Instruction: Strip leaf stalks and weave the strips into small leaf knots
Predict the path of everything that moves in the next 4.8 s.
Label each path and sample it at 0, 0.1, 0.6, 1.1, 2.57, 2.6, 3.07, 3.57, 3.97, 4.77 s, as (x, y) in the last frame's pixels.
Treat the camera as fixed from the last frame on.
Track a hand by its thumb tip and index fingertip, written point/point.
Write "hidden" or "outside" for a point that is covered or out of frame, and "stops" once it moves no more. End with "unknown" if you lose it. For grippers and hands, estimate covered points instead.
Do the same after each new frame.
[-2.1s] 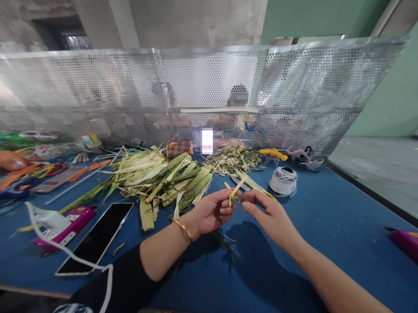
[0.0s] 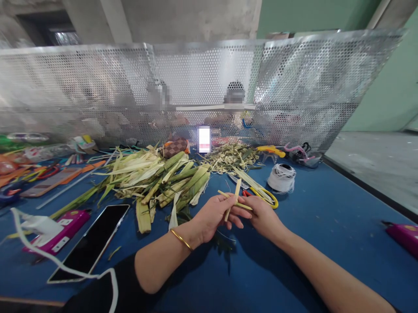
left hand: (240, 194)/(243, 204) (239, 194)/(242, 203) (236, 196)/(234, 204) (239, 197)/(236, 206) (242, 203)/(239, 210) stops
right hand: (238, 206)/(235, 214) (238, 206)/(235, 214) (241, 148)/(240, 149) (234, 145)/(236, 144) (238, 147)/(240, 146) (239, 148)/(242, 147) (241, 160)/(243, 161) unknown

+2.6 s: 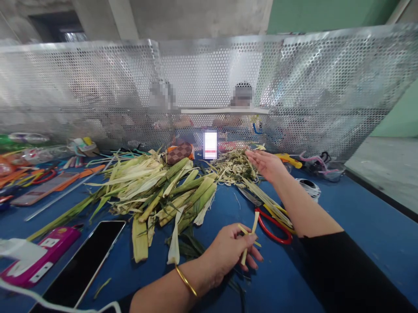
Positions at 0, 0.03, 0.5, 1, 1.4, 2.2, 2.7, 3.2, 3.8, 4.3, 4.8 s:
small cross of woven leaf strips: (250, 237) (250, 237) (250, 237) (251, 237) (251, 237) (251, 237) (244, 230) (244, 224) (246, 227) (253, 240) (240, 228)
left hand: (261, 233)/(256, 240) (261, 233)/(256, 239) (263, 233)/(255, 240) (262, 234)/(256, 239) (263, 234)/(255, 239) (263, 233)/(255, 240) (251, 221)/(252, 231) (248, 214)/(253, 228) (251, 219)/(254, 230) (258, 232)/(257, 242) (227, 226)/(240, 211)
right hand: (250, 157)/(253, 156) (252, 159)/(255, 157) (253, 171)/(255, 172) unknown

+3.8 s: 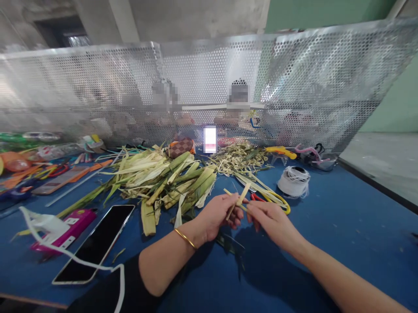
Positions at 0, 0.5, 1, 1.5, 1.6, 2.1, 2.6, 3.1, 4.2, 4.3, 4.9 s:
small cross of woven leaf strips: (238, 202) (245, 212) (235, 206) (233, 200) stops
pale tapered husk leaf: (259, 186) (259, 186) (258, 184) (260, 174) (263, 167) (231, 193) (238, 194) (237, 193) (301, 157) (290, 159) (241, 191)
narrow husk strip: hidden hidden hidden hidden hidden hidden (244, 215) (240, 220) (247, 158) (254, 154) hidden
left hand: (243, 194)/(246, 206) (249, 206)/(249, 215) (223, 205)/(235, 194) (225, 197)/(236, 195) (232, 194)/(239, 191) (239, 193)/(237, 200) (240, 195)/(237, 204) (241, 196)/(240, 205) (248, 158)/(249, 161) (248, 151)/(249, 156) (237, 186)/(234, 188)
right hand: (245, 204)/(250, 222) (250, 195)/(254, 206) (271, 191)/(272, 195) (276, 185)/(275, 190) (276, 180)/(275, 186) (254, 197)/(248, 203) (247, 201)/(250, 208) (245, 205)/(248, 212) (307, 165)/(303, 171) (298, 169)/(295, 174) (252, 200)/(257, 203)

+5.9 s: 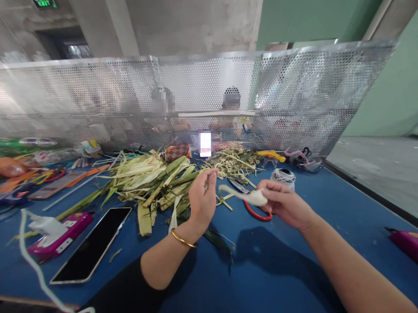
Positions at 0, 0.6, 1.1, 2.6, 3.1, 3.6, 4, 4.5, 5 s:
pale tapered husk leaf: (248, 197) (238, 209) hidden (210, 190) (214, 191) (216, 204) (227, 214) (240, 221) (239, 223)
scissors with red and yellow handles: (251, 201) (251, 201) (253, 199) (251, 202) (252, 201) (257, 199) (262, 198) stops
left hand: (217, 175)/(222, 173) (246, 207)/(241, 213) unknown
right hand: (261, 194)/(261, 198) (249, 197)/(250, 200) (259, 208)/(255, 194) (243, 211)/(240, 201) (242, 207)/(240, 206) (259, 202)/(260, 199) (235, 205)/(237, 204) (238, 199)/(241, 204) (242, 202)/(245, 207)

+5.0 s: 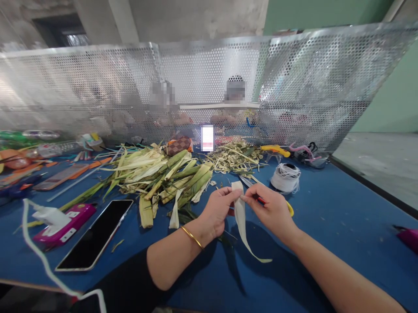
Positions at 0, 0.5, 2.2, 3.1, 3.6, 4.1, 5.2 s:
pale tapered husk leaf: (240, 217) (239, 217) (226, 206) (245, 197) (236, 187) (230, 183) (236, 177)
left hand: (246, 190)/(240, 197) (247, 189)/(241, 198) (235, 182)/(232, 188) (244, 195)/(239, 205) (245, 188)/(244, 197) (237, 184)/(231, 196) (246, 190)/(246, 199)
right hand: (244, 196)/(247, 202) (246, 196)/(247, 205) (267, 167)/(268, 158) (250, 195)/(254, 203) (245, 189)/(246, 188) (245, 201)/(234, 196) (244, 197)/(248, 201)

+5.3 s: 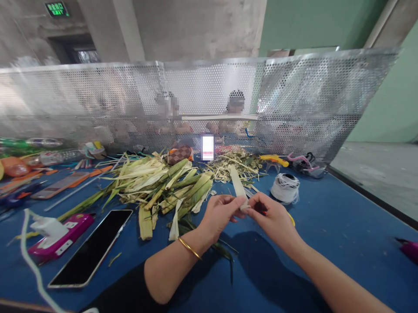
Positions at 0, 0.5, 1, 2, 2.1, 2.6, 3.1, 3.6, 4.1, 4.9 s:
left hand: (247, 199)/(247, 209) (243, 205)/(244, 209) (243, 204)/(242, 208) (245, 205)/(242, 207) (244, 205)/(244, 207) (243, 207)/(244, 208) (246, 206)/(241, 207) (242, 202)/(236, 189) (249, 208)/(247, 204) (248, 202)/(247, 204)
right hand: (245, 208)/(250, 212) (244, 205)/(245, 199) (248, 201)/(249, 199) (246, 205)/(245, 210) (246, 206)/(245, 211) (245, 206)/(250, 205) (244, 206)/(245, 208) (248, 203)/(248, 207) (250, 202)/(250, 205) (252, 201)/(250, 204)

